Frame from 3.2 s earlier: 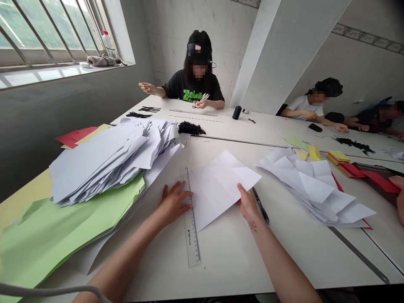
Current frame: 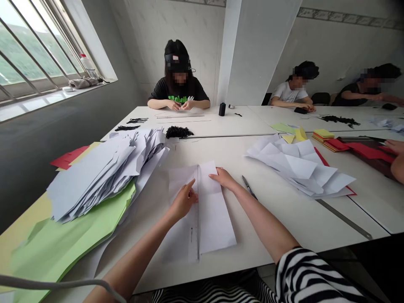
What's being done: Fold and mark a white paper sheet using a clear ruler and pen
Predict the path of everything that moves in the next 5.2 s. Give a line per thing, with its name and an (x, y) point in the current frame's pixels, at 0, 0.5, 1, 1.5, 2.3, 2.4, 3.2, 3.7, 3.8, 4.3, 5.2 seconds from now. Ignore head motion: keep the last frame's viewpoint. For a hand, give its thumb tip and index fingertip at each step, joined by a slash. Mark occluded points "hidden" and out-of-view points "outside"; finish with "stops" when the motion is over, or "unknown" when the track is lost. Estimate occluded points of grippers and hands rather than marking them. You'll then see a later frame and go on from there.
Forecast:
left hand: (195, 194)/(196, 180) (196, 194)/(194, 187) (194, 195)/(192, 191) (194, 199)/(194, 186) unknown
right hand: (210, 175)/(209, 171) (218, 181)/(214, 174) (210, 192)/(207, 183) (212, 191)/(208, 183) unknown

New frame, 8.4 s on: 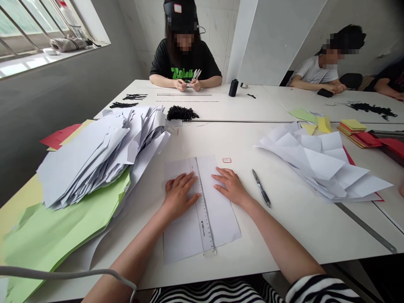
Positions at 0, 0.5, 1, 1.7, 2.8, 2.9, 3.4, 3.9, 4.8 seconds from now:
right hand: (216, 186)/(212, 176) (221, 181)/(219, 168) (226, 181)/(219, 173) (227, 179)/(219, 174) (222, 187)/(217, 179) (222, 187)/(217, 179) (221, 187)/(216, 178) (222, 186)/(219, 174) (214, 201)/(205, 189)

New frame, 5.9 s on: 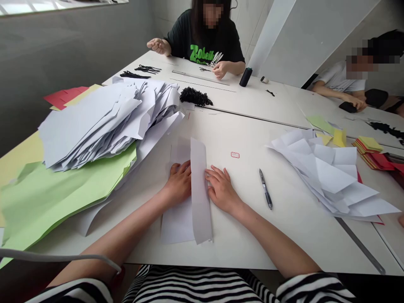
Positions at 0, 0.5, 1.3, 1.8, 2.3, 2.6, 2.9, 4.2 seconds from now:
clear plastic ruler: (206, 210) (205, 211) (204, 213) (205, 214) (204, 217) (204, 219) (204, 220) (196, 221)
right hand: (213, 187)/(204, 180) (211, 176)/(202, 167) (206, 160)/(201, 152) (216, 191)/(206, 183) (223, 230)/(211, 215) (226, 251)/(213, 231) (227, 260)/(214, 254) (213, 194)/(205, 184)

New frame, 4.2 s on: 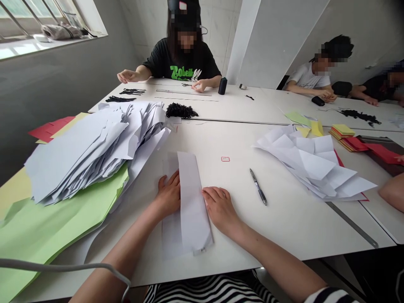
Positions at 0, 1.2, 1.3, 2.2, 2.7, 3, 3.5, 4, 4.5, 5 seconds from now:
clear plastic ruler: (197, 231) (197, 234) (197, 235) (199, 234) (195, 203) (196, 214) (200, 236) stops
left hand: (183, 192)/(192, 182) (181, 192)/(193, 182) (181, 192)/(193, 183) (183, 192)/(193, 181) (192, 191)/(191, 178) (189, 193)/(192, 180) (185, 192)/(193, 182) (184, 192)/(194, 181) (182, 192)/(192, 180) (180, 192)/(191, 180)
right hand: (209, 201)/(200, 193) (221, 222)/(207, 217) (222, 225)/(207, 220) (211, 250)/(208, 224) (221, 241)/(214, 226) (217, 245)/(210, 227) (213, 253)/(211, 235) (220, 265)/(216, 252) (208, 209)/(202, 196) (202, 181)/(196, 175)

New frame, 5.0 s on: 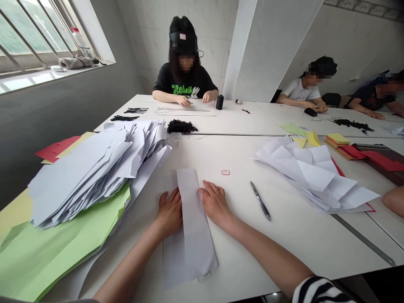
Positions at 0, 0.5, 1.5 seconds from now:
clear plastic ruler: (201, 258) (202, 262) (194, 225)
right hand: (205, 197)/(199, 191) (202, 181)/(196, 177) (219, 185)/(214, 178)

